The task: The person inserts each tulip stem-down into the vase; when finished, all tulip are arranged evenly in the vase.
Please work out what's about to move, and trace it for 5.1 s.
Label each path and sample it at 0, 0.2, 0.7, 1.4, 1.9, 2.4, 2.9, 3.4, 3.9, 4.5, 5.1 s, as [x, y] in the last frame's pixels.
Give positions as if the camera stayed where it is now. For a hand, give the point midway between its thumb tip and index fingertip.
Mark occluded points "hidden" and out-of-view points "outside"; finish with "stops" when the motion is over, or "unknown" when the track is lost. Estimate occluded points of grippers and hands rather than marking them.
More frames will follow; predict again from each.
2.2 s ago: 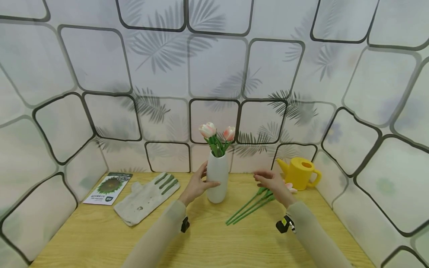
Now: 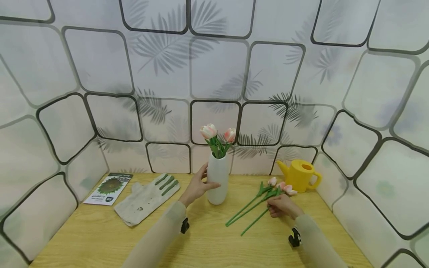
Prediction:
pink and white tulip: [269, 208] [269, 208] [268, 199] [268, 185] [267, 176] [264, 168] [260, 154] [252, 146] [262, 138] [276, 127] [265, 126]
right hand: [266, 204] [266, 203] [267, 195] [266, 180] [266, 174] [262, 165] [258, 153] [249, 148] [259, 139] [271, 126] [260, 126]

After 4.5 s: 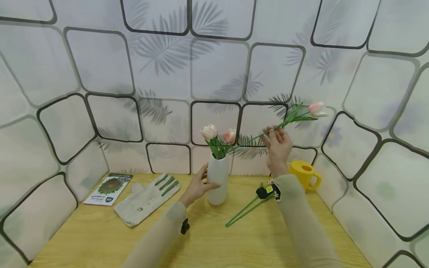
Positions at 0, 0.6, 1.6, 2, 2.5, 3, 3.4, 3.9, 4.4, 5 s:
pink and white tulip: [276, 128] [265, 127] [223, 142] [217, 147] [218, 152] stops
right hand: [271, 127] [260, 127] [226, 141] [221, 147] [223, 146] [227, 148] [234, 153] [244, 159] [254, 167] [259, 186]

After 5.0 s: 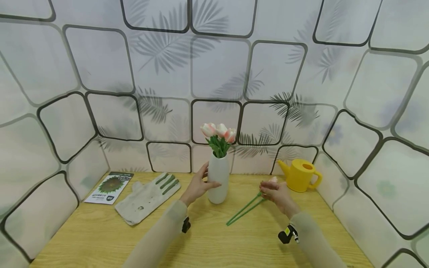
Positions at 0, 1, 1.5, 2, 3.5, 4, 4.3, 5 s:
pink tulip: [258, 204] [258, 204] [260, 207] [260, 209] [261, 205] [259, 197] [259, 190] [258, 169]
right hand: [260, 185] [259, 201] [259, 203] [259, 202] [265, 194] [261, 187] [263, 180] [262, 164]

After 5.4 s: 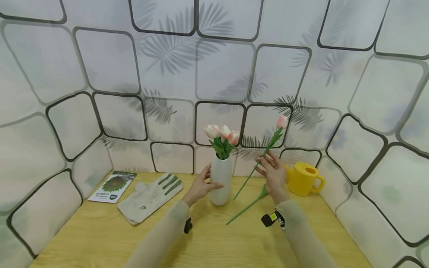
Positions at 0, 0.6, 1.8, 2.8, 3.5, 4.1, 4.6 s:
pink tulip: [263, 156] [269, 138] [277, 123] [242, 130] [233, 144] [225, 152] [224, 154]
right hand: [264, 153] [268, 137] [277, 122] [243, 128] [232, 141] [229, 148] [229, 149]

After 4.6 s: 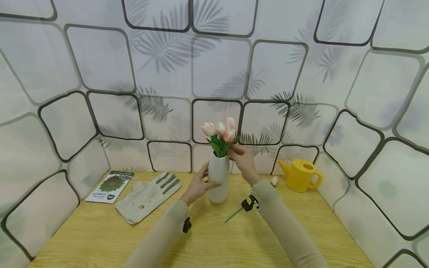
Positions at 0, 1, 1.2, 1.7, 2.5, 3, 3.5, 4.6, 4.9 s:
pale pink tulip: [242, 208] [242, 208] [242, 208] [242, 208] [242, 208] [255, 197] [256, 199] [255, 199] [254, 194]
right hand: [226, 147] [236, 155] [240, 160] [248, 178] [255, 197] [255, 198] [254, 197] [256, 196] [258, 188]

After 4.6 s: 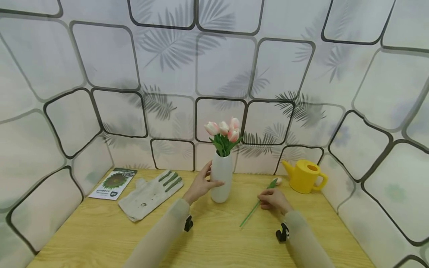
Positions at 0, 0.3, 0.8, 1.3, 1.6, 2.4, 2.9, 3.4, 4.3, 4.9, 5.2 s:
pale pink tulip: [261, 199] [261, 196] [262, 188] [264, 179] [267, 174] [273, 155] [280, 145] [283, 137] [275, 120] [262, 115] [250, 122]
right hand: [259, 196] [261, 188] [263, 183] [266, 175] [268, 170] [271, 152] [278, 143] [277, 136] [269, 121] [257, 115] [247, 121]

